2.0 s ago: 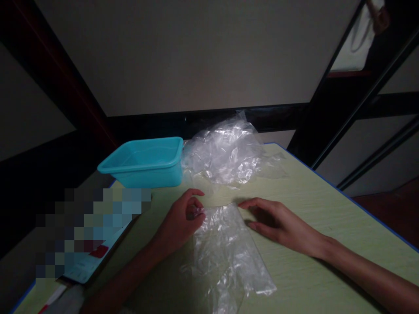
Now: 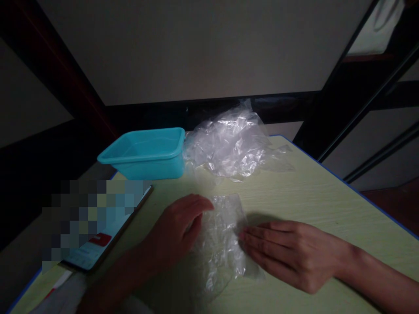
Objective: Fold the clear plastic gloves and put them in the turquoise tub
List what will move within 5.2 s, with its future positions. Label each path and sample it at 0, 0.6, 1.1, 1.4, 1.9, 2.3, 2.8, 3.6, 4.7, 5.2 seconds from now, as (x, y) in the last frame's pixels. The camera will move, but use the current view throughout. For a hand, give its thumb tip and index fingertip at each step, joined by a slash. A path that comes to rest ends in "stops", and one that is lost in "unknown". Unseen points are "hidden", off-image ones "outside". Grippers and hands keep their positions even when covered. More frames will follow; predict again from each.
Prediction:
clear plastic glove: (221, 244) (221, 242) (224, 241) (226, 231) (226, 218) (224, 219) (221, 214) (223, 211) (228, 210) (229, 210)
left hand: (198, 214)/(214, 212) (199, 225)/(214, 231) (190, 226)/(212, 219) (186, 228)/(208, 217) (189, 247)/(205, 204) (188, 231)/(202, 201) (188, 232)/(194, 199) (204, 194)/(198, 179) (230, 241)/(242, 213) (232, 247)/(243, 215)
right hand: (266, 263)/(246, 252) (256, 248)/(243, 242) (267, 247)/(251, 240) (266, 240)/(252, 240) (253, 216)/(268, 232) (253, 217)/(269, 233) (247, 212)/(250, 214) (246, 213)/(243, 192) (248, 209)/(242, 192) (252, 211)/(243, 197)

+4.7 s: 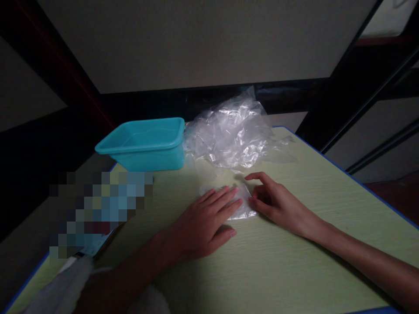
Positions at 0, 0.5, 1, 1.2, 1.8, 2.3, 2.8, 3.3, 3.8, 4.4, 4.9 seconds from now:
left hand: (231, 230)/(243, 203) (233, 235)/(244, 205) (234, 236)/(245, 207) (235, 236)/(246, 207) (234, 240)/(241, 204) (226, 241)/(233, 204) (210, 223)/(213, 187) (204, 217)/(219, 198) (220, 225)/(222, 227) (221, 223)/(223, 227) (221, 223)/(225, 225)
right hand: (250, 199)/(244, 183) (253, 201)/(244, 188) (249, 207)/(248, 196) (250, 214)/(248, 196) (240, 224)/(231, 190) (239, 229)/(231, 192) (239, 224)/(232, 189) (253, 199)/(244, 196) (256, 216)/(255, 220) (253, 212)/(252, 216) (260, 212)/(258, 216)

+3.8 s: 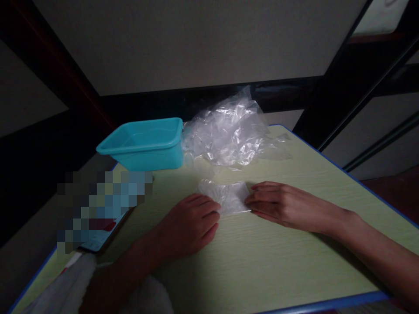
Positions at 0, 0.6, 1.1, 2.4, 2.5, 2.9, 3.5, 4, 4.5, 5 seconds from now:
clear plastic glove: (227, 198) (226, 196) (227, 196) (258, 217) (246, 212) (228, 202) (232, 206) stops
left hand: (217, 220)/(219, 222) (218, 218)/(220, 223) (218, 218)/(222, 220) (241, 222)/(244, 242) (233, 205)/(241, 211) (224, 192)/(234, 190) (230, 196)/(235, 198) (226, 204)/(230, 202) (225, 206)/(226, 206) (222, 206)/(224, 206)
right hand: (251, 211)/(251, 216) (248, 207)/(249, 212) (255, 207)/(254, 212) (282, 166)/(245, 203) (277, 166)/(243, 207) (243, 204)/(234, 196) (238, 212)/(236, 209) (240, 198)/(237, 199) (239, 203)/(234, 200) (241, 206)/(239, 209)

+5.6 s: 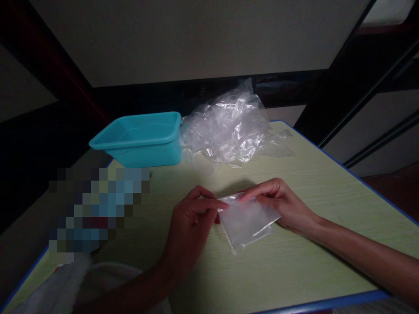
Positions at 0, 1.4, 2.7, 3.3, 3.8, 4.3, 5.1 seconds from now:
clear plastic glove: (246, 220) (243, 215) (235, 212) (235, 215) (236, 217) (233, 208) (218, 187)
left hand: (218, 207)/(232, 210) (218, 192)/(223, 211) (223, 196)/(221, 209) (216, 187)/(242, 204) (223, 194)/(233, 193) (220, 192)/(226, 181) (204, 180)/(214, 174)
right hand: (246, 204)/(240, 202) (252, 201)/(243, 202) (243, 219)/(242, 209) unknown

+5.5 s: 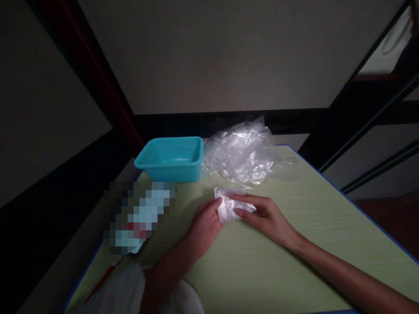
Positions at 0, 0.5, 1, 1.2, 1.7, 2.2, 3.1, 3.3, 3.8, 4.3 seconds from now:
clear plastic glove: (232, 205) (226, 182) (211, 170) (204, 159) (177, 151) (167, 162) (170, 165) (171, 167) stops
left hand: (226, 197)/(231, 196) (198, 175)/(197, 172) (181, 170)/(176, 171) (180, 170)/(175, 174) (179, 175)/(175, 176) (178, 175)/(175, 178) (180, 176)/(178, 177) (180, 177)/(177, 176) (183, 178)/(179, 175) (184, 176)/(179, 173)
right hand: (236, 211)/(226, 199) (229, 186)/(222, 176) (215, 172)/(208, 162) (207, 163)/(201, 151) (183, 154)/(171, 145) (158, 161)/(161, 157) (161, 170)/(166, 170) (162, 170)/(167, 170) (161, 172)/(165, 172) (166, 169)/(171, 167)

